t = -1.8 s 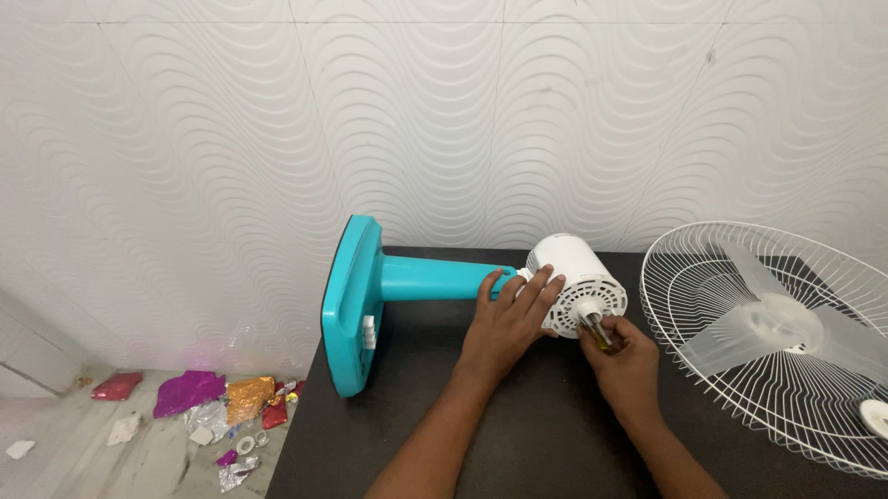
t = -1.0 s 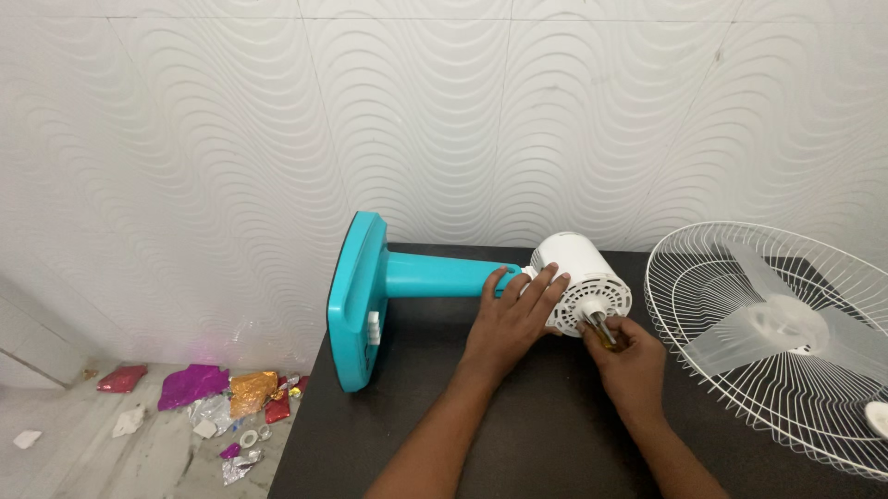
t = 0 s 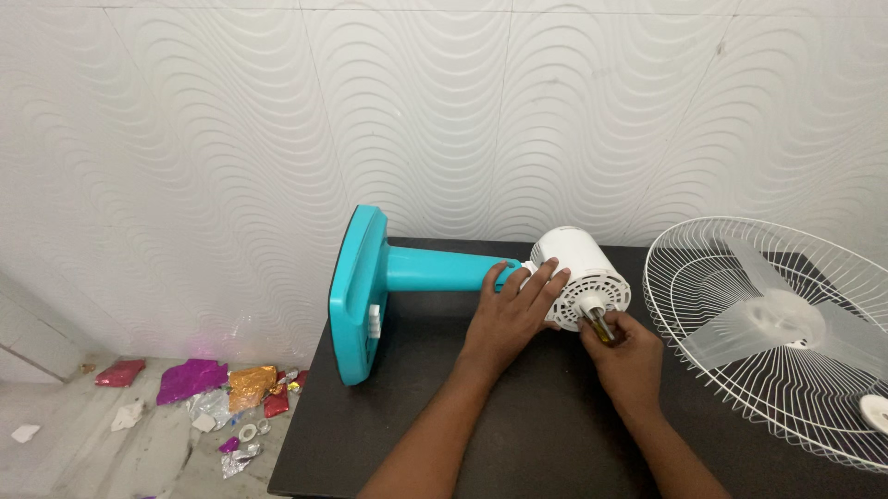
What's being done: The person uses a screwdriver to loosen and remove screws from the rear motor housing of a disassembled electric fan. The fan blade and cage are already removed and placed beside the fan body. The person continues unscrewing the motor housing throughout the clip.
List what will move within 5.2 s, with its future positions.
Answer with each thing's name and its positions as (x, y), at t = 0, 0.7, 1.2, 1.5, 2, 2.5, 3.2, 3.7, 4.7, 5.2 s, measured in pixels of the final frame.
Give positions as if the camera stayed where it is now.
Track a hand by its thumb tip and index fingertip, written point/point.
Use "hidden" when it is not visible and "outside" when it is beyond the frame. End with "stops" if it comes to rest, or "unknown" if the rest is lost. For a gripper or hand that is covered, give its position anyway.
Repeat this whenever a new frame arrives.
yellow-handled screwdriver: (601, 328) (602, 329) (604, 331) (602, 328) (600, 327) (597, 337) (723, 311) (681, 308) (641, 325) (596, 378)
right hand: (581, 327)/(593, 326) (581, 328)/(600, 321) (582, 327)/(595, 321) (583, 326)/(597, 320) (581, 325)/(596, 320) (586, 345)/(602, 344) (690, 318)/(694, 312) (673, 320)/(681, 321) (635, 334)/(637, 318) (599, 390)/(590, 370)

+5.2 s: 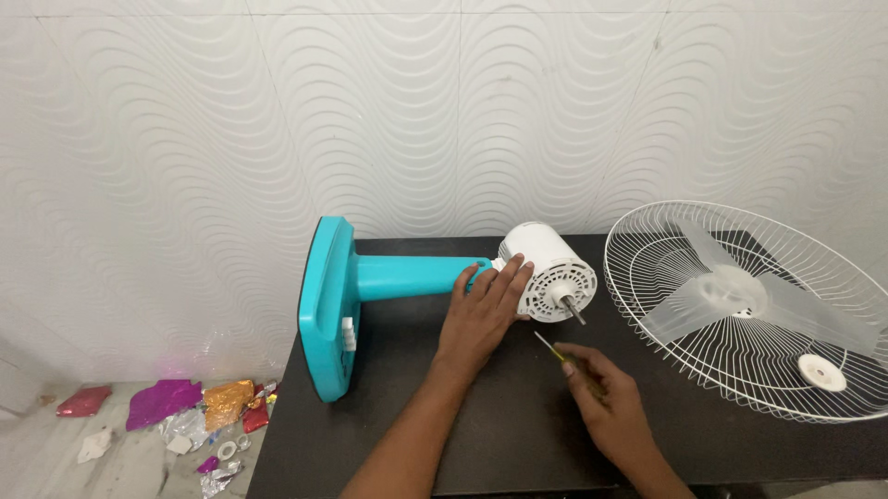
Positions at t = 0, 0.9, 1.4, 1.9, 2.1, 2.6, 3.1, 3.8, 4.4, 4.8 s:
yellow-handled screwdriver: (563, 359) (558, 318) (557, 318) (557, 320) (557, 319) (572, 334) (559, 320) (562, 320) (564, 316) (579, 325)
right hand: (567, 370)/(558, 352) (566, 324)/(551, 322) (566, 326)/(552, 322) (563, 326)/(555, 325) (561, 327)/(556, 326) (559, 331)/(559, 326) (566, 327)/(555, 330) (570, 327)/(560, 328) (571, 326)/(568, 321) (568, 326)/(570, 318)

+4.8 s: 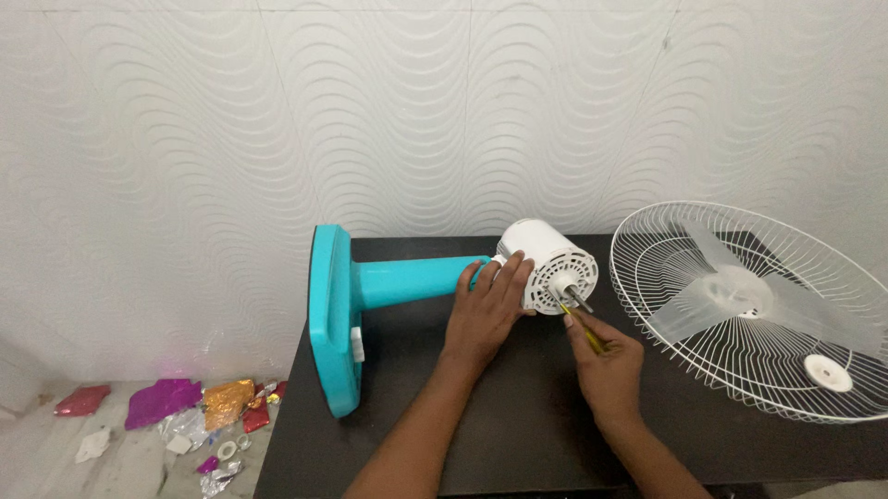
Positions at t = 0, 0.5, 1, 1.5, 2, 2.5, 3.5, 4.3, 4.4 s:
yellow-handled screwdriver: (581, 326) (571, 324) (567, 314) (561, 305) (567, 306) (562, 314) (563, 311) (568, 321) (566, 319)
right hand: (571, 327)/(572, 318) (557, 322)/(563, 298) (557, 312)/(574, 327) (556, 319)/(568, 304) (571, 324)/(567, 300) (555, 317)/(566, 316) (560, 315)/(569, 319) (558, 325)/(570, 322) (556, 323)/(566, 318)

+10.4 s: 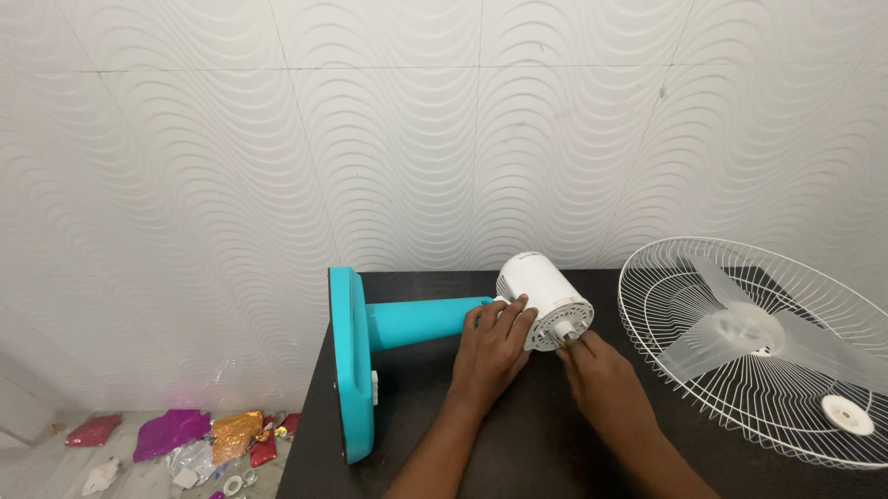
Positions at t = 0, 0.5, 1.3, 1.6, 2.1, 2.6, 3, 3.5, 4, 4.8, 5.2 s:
yellow-handled screwdriver: (565, 344) (564, 342) (566, 342) (569, 351) (563, 349) (581, 362) (577, 364) (575, 364) (577, 366) (567, 350) (568, 355)
right hand: (559, 357)/(569, 350) (564, 351)/(579, 357) (567, 360)/(567, 340) (559, 356)/(571, 348) (573, 367)/(560, 345) (568, 364)/(576, 355) (570, 373)/(575, 355) (567, 374)/(573, 353) (565, 371)/(578, 356) (579, 374)/(567, 346) (570, 369)/(577, 349)

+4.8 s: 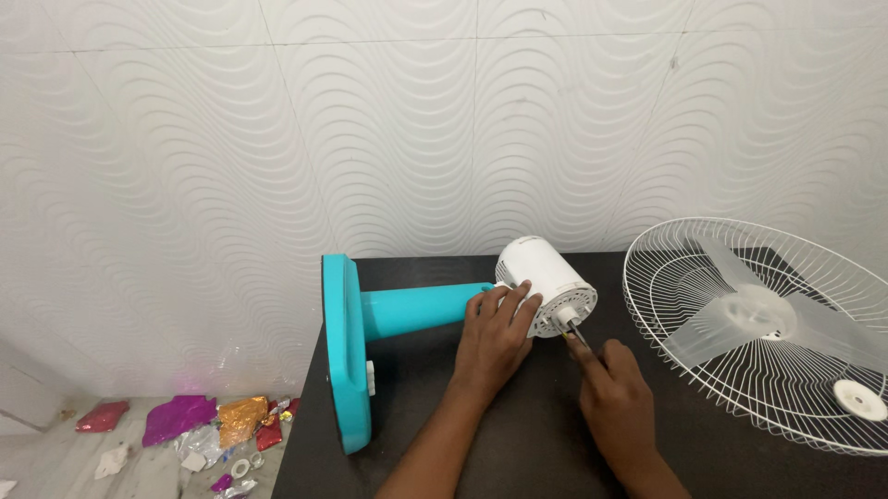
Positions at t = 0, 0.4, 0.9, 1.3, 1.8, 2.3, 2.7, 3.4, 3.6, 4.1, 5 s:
yellow-handled screwdriver: (572, 338) (573, 342) (577, 353) (570, 341) (579, 353) (582, 358) (582, 355) (577, 380) (587, 370) (600, 363) (598, 360)
right hand: (584, 362)/(572, 334) (575, 357)/(582, 336) (566, 358)/(578, 342) (583, 365)/(571, 342) (572, 354)/(582, 350) (572, 357)/(587, 355) (573, 361)/(585, 356) (568, 377)/(574, 366) (570, 365)/(583, 360) (585, 356)/(591, 354) (584, 357)/(591, 351)

